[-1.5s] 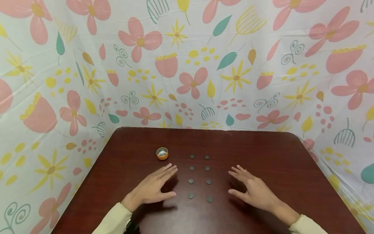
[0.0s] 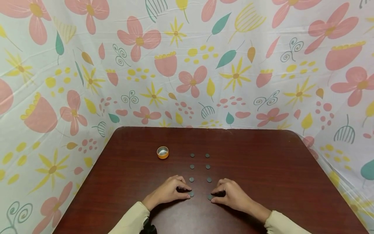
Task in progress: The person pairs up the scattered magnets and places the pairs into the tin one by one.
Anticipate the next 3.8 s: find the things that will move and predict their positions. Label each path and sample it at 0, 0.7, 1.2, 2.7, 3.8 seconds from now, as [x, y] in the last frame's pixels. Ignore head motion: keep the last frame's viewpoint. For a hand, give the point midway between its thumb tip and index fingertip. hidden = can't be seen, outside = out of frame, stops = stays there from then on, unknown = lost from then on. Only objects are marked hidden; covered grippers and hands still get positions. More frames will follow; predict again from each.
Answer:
round grey magnet: [192, 194] [196, 195] stops
round grey magnet: [210, 197] [205, 195] [203, 194] [201, 194] [200, 194]
left hand: [198, 194] [202, 195] [205, 195] [170, 151] [169, 151]
right hand: [217, 198] [211, 196] [210, 196] [208, 192] [204, 194]

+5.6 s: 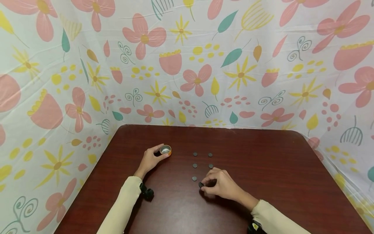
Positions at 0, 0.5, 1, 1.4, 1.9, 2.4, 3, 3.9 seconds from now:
round grey magnet: [200, 185] [190, 165] [178, 148] [169, 147] [166, 150] hidden hidden hidden
round grey magnet: [201, 185] [190, 165] [178, 148] [169, 147] [167, 150] hidden hidden hidden
left hand: [172, 150] [172, 150] [172, 149] [172, 149] [172, 149] [172, 149] [179, 147] [199, 174]
right hand: [207, 187] [197, 167] [182, 151] [175, 148] [173, 150] [182, 144] [211, 149] [220, 176]

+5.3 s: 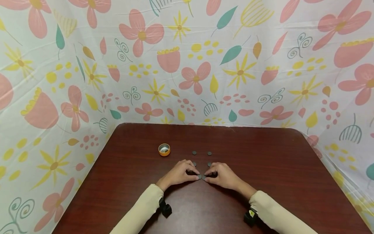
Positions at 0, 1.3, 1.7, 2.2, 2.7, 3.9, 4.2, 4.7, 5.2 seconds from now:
round grey magnet: [200, 176] [199, 177] [199, 177] [200, 177] [199, 176] [201, 175] [200, 173] [191, 159] [175, 145]
round grey magnet: [203, 177] [202, 177] [201, 176] [201, 177] [201, 176] [202, 175] [201, 173] [192, 159] [177, 145]
left hand: [206, 177] [200, 169] [179, 149] [172, 149] stops
right hand: [210, 177] [209, 176] [204, 176] [202, 178] [203, 178] [205, 177] [204, 175] [195, 161] [181, 146]

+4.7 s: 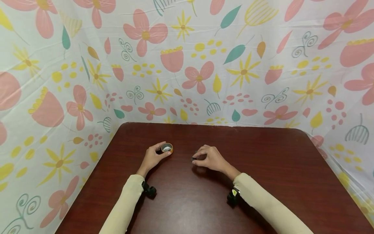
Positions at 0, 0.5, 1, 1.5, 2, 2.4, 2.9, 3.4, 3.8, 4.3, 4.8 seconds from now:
round grey magnet: [193, 159] [178, 145] [168, 145] [166, 149] hidden hidden hidden hidden hidden hidden hidden
round grey magnet: [195, 159] [179, 145] [169, 145] [167, 149] hidden hidden hidden hidden hidden hidden hidden
round grey magnet: [213, 164] [213, 164] [213, 164] [213, 164] [213, 164] [213, 164] [213, 164] [213, 164] [212, 164] [210, 164] [205, 164]
left hand: [174, 148] [174, 147] [174, 147] [174, 147] [174, 147] [175, 145] [199, 154] [201, 162] [202, 164] [203, 163] [207, 164]
right hand: [198, 160] [183, 146] [173, 145] [173, 146] [186, 143] [209, 145] [218, 155] [220, 162] [219, 165] [216, 165] [212, 165]

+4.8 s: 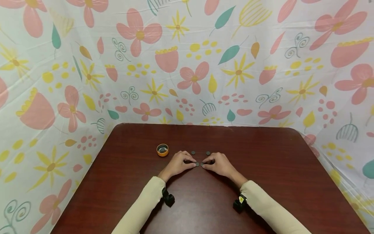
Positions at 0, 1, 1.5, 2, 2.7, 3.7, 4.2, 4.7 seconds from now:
round grey magnet: [198, 164] [198, 164] [198, 164] [198, 163] [198, 163] [199, 161] [185, 150] [167, 146]
round grey magnet: [201, 164] [200, 164] [200, 164] [200, 163] [199, 163] [200, 161] [186, 150] [168, 146]
left hand: [203, 164] [194, 155] [172, 147] stops
right hand: [208, 165] [207, 162] [205, 161] [203, 164] [203, 164] [203, 162] [190, 151] [173, 146]

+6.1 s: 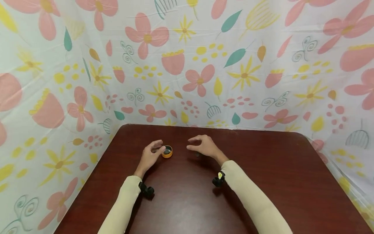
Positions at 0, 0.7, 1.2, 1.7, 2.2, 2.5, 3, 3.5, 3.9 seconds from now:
left hand: [170, 144] [200, 143] [204, 152] [203, 155] [205, 155] [209, 156] [209, 157] [204, 152] [183, 147]
right hand: [194, 144] [221, 147] [219, 153] [218, 156] [216, 156] [214, 155] [213, 156] [215, 154] [214, 153]

